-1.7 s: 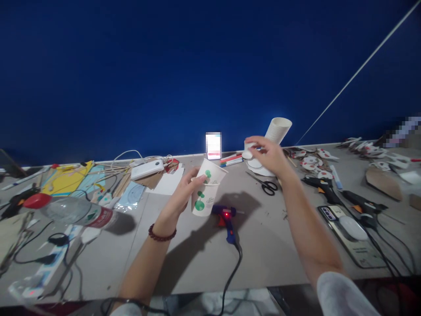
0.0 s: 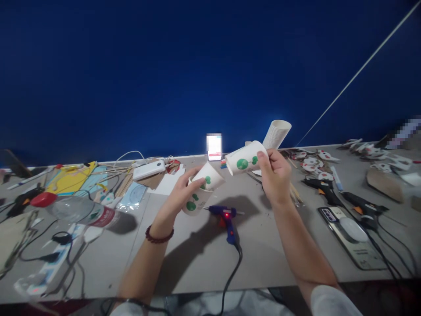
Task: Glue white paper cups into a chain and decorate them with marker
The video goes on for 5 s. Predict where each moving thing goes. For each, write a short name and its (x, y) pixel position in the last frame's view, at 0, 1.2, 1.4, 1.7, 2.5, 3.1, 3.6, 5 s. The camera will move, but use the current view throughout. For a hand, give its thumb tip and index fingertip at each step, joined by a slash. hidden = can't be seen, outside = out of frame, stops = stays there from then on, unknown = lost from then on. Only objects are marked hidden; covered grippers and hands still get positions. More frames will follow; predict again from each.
chain of white paper cups with green leaf print: (201, 188) (200, 190) (201, 191) (200, 192) (201, 217) (201, 220) (198, 214) (192, 205)
white paper cup with green leaf print: (245, 159) (226, 171) (226, 171) (227, 171) (216, 187) (213, 193) (213, 200) (194, 178)
left hand: (205, 177)/(208, 169) (207, 178)/(210, 170) (208, 178)/(211, 170) (207, 178)/(210, 171) (214, 185)/(214, 175) (213, 209)/(218, 181) (216, 228)/(219, 183) (198, 185)/(198, 168)
right hand: (258, 153)/(256, 165) (225, 184)/(222, 179) (225, 185)/(222, 183) (225, 187)/(220, 180) (221, 201)/(214, 200) (223, 208)/(225, 215) (228, 212)/(217, 221) (226, 233)/(240, 248)

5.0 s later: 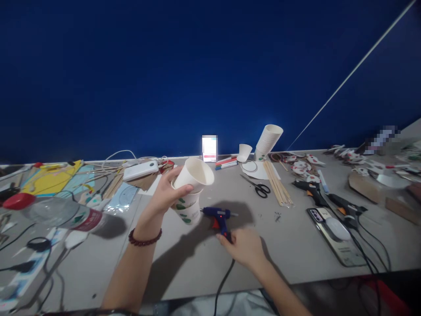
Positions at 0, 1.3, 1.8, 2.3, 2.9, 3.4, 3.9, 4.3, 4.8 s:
white paper cup with green leaf print: (193, 177) (191, 175) (181, 172) (179, 171) (186, 174) (188, 175) (188, 176) (188, 176) (181, 170)
blue hot glue gun: (219, 219) (246, 209) (240, 192) (233, 186) (239, 185) (240, 185) (240, 186) (241, 185) (238, 190)
left hand: (195, 186)/(194, 169) (190, 181)/(193, 172) (173, 181)/(182, 166) (168, 180)/(180, 165) (180, 183)/(186, 169) (182, 185)/(188, 172) (181, 186)/(188, 171) (181, 187)/(188, 171) (173, 180)/(183, 170)
right hand: (220, 234)/(234, 250) (247, 238)/(232, 220) (229, 204)/(228, 202) (222, 199)/(225, 197) (227, 197)/(230, 187) (230, 198)/(233, 193) (231, 199)/(232, 192) (231, 199)/(232, 188) (224, 201)/(227, 203)

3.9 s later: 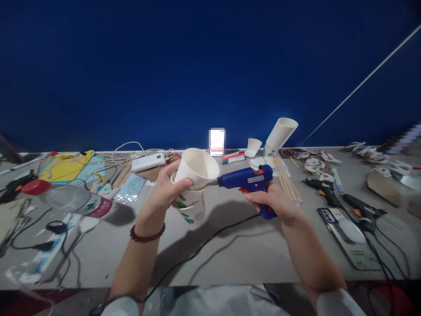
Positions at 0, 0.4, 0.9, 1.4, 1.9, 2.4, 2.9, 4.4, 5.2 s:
chain of white paper cups with green leaf print: (191, 206) (191, 207) (192, 205) (192, 202) (185, 201) (185, 202) (187, 203) (193, 216) (193, 215)
white paper cup with green leaf print: (196, 169) (196, 169) (189, 164) (184, 160) (181, 161) (183, 163) (187, 165) (208, 182) (207, 179)
blue hot glue gun: (251, 182) (251, 181) (248, 186) (247, 187) (243, 196) (232, 212) hidden (234, 215) (234, 215)
left hand: (190, 180)/(196, 164) (190, 180)/(196, 164) (181, 173)/(191, 163) (174, 166)/(187, 158) (174, 171)/(179, 156) (178, 174)/(183, 160) (181, 175)/(186, 161) (211, 190)/(212, 169) (205, 181)/(209, 169)
right hand: (241, 195)/(241, 187) (241, 195)/(241, 184) (233, 197)/(235, 199) (227, 195)/(229, 197) (235, 199)/(239, 207) (226, 218)/(232, 222) unknown

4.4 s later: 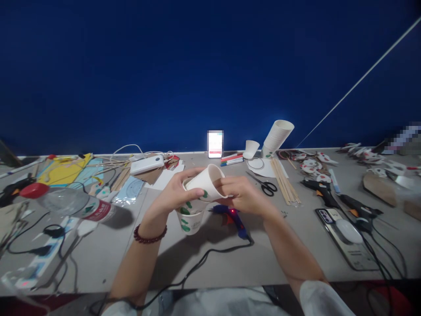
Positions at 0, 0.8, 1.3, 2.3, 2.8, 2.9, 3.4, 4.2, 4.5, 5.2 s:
chain of white paper cups with green leaf print: (191, 217) (191, 216) (191, 216) (191, 217) (191, 215) (191, 214) (192, 205) (192, 209) (193, 209) (189, 180)
white paper cup with green leaf print: (206, 183) (205, 181) (205, 181) (205, 181) (206, 181) (206, 181) (209, 181) (210, 182) (210, 182) (202, 163)
left hand: (209, 191)/(210, 171) (203, 182)/(207, 170) (203, 184)/(208, 170) (203, 185)/(208, 170) (201, 179)/(208, 169) (198, 175)/(209, 168) (203, 199)/(206, 162) (209, 207)/(209, 163) (208, 207)/(209, 163) (203, 190)/(196, 153)
right hand: (212, 199)/(214, 204) (210, 199)/(213, 200) (210, 198)/(214, 202) (210, 196)/(215, 201) (210, 196)/(213, 200) (210, 196)/(211, 200) (217, 190)/(212, 197) (220, 192)/(214, 201) (219, 194)/(214, 201) (247, 177)/(237, 168)

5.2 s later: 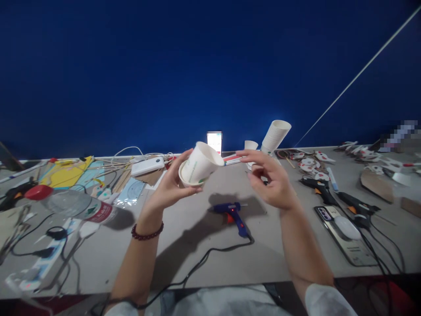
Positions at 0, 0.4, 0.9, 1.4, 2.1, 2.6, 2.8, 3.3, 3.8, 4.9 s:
chain of white paper cups with green leaf print: (189, 180) (201, 181) (205, 184) (201, 190) (197, 190) (201, 193) (197, 190) (195, 180) (196, 184) (198, 191)
white paper cup with green leaf print: (202, 163) (209, 162) (209, 162) (203, 169) (200, 169) (210, 172) (203, 168) (188, 159) (190, 162) (206, 170)
blue hot glue gun: (232, 213) (232, 213) (232, 213) (232, 213) (231, 213) (230, 211) (236, 209) (263, 191) (260, 193) (255, 191)
left hand: (202, 189)/(196, 153) (217, 182)/(200, 160) (200, 172)/(204, 156) (204, 190)/(204, 163) (205, 187)/(198, 156) (214, 193)/(203, 161) (209, 188)/(198, 157) (197, 174)/(187, 155) (201, 180)/(187, 156) (212, 191)/(203, 160)
right hand: (246, 176)/(236, 167) (215, 181)/(211, 169) (212, 191)/(212, 165) (212, 191)/(210, 171) (234, 223)/(244, 228) (232, 219)/(236, 218) (236, 220)/(236, 217) (249, 203)/(247, 195) (244, 206)/(244, 203) (249, 206)/(252, 202)

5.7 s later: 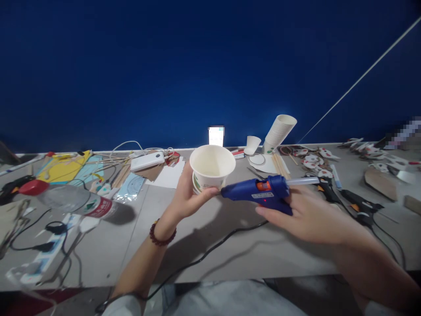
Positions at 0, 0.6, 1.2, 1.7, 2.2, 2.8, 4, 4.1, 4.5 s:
chain of white paper cups with green leaf print: (201, 188) (201, 187) (203, 184) (201, 183) (203, 190) (199, 186) (230, 190) (238, 184) (237, 183)
white paper cup with green leaf print: (211, 167) (211, 166) (204, 160) (196, 159) (194, 155) (206, 150) (201, 187) (210, 176) (211, 170)
blue hot glue gun: (263, 191) (265, 193) (251, 220) (267, 186) (245, 194) (228, 201) (234, 221) stops
left hand: (218, 190)/(208, 155) (218, 189)/(208, 154) (212, 178)/(204, 154) (199, 169)/(197, 152) (193, 170)/(201, 151) (187, 160)/(204, 156) (196, 169)/(206, 161) (197, 174)/(205, 158) (224, 197)/(221, 159)
right hand: (256, 208)/(257, 202) (256, 208)/(256, 205) (255, 221)/(245, 212) (255, 191)/(251, 194) unknown

